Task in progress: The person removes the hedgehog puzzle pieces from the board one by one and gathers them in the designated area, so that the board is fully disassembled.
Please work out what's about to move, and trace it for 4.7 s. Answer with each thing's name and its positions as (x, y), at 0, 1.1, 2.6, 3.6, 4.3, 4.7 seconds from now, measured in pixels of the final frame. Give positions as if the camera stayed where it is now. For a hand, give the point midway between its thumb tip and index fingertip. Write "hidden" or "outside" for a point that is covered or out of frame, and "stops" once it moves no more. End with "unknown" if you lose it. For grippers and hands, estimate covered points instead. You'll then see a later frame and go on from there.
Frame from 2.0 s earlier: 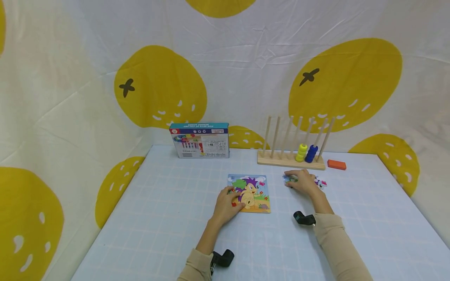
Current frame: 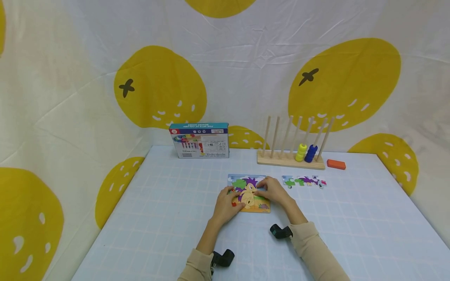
puzzle piece with hedgehog snout and flowers: hidden (262, 192) (263, 191) (282, 184) (320, 193) (324, 200)
right hand: (255, 192) (262, 193) (259, 193) (286, 186) (324, 195) (328, 203)

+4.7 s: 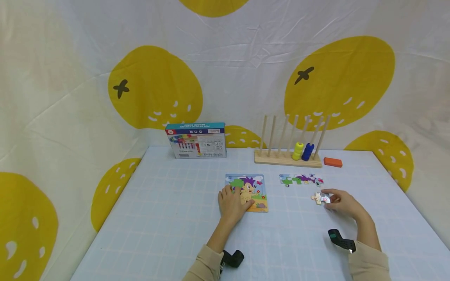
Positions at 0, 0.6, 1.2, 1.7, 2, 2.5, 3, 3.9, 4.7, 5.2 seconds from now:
right hand: (325, 201) (326, 201) (327, 200) (327, 198) (327, 197) (327, 196) (328, 193) (327, 188) (254, 192) (249, 195)

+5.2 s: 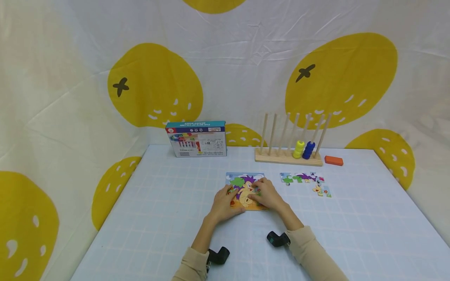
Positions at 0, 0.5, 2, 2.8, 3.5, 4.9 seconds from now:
puzzle piece with hedgehog body: (246, 191) (246, 191) (246, 191) (246, 191) (247, 193) (263, 177)
right hand: (250, 193) (254, 201) (257, 200) (256, 200) (240, 190) (264, 170)

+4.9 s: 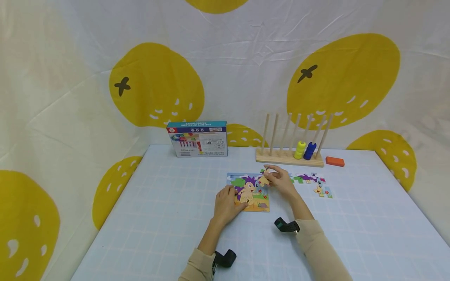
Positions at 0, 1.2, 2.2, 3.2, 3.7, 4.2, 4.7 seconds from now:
puzzle piece with hedgehog body: (264, 178) (308, 193) stops
right hand: (265, 170) (310, 191) (305, 194) (309, 188) (318, 176) stops

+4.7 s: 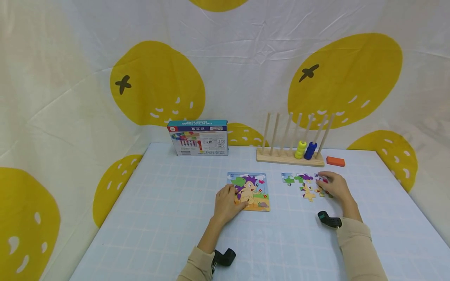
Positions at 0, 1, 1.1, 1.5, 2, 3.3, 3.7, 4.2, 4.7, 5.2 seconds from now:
puzzle piece with purple spines and flowers: (237, 191) (237, 191) (237, 191) (237, 191) (235, 191) (236, 190) (256, 183) (289, 185) (291, 189) (290, 192)
left hand: (242, 199) (241, 199) (241, 200) (241, 203) (243, 210) stops
right hand: (319, 178) (309, 173) (298, 175) (258, 179) (237, 189) (240, 187) (259, 180) (293, 183) (296, 188) (290, 196)

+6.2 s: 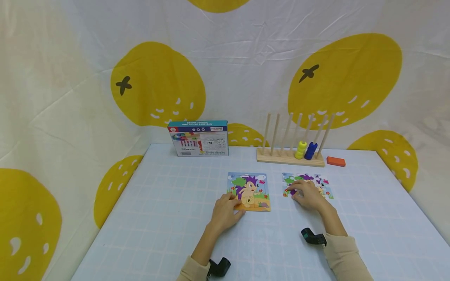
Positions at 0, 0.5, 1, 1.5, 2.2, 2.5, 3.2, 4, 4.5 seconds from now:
puzzle piece with sand and gray rock: (263, 205) (263, 205) (263, 205) (263, 205) (263, 205) (263, 205) (262, 204) (262, 201) (279, 196)
left hand: (242, 209) (242, 208) (243, 208) (242, 208) (242, 208) (248, 208) (252, 211) stops
right hand: (291, 194) (288, 194) (287, 191) (287, 188) (254, 201) (256, 199) (259, 201) (259, 200) (279, 189)

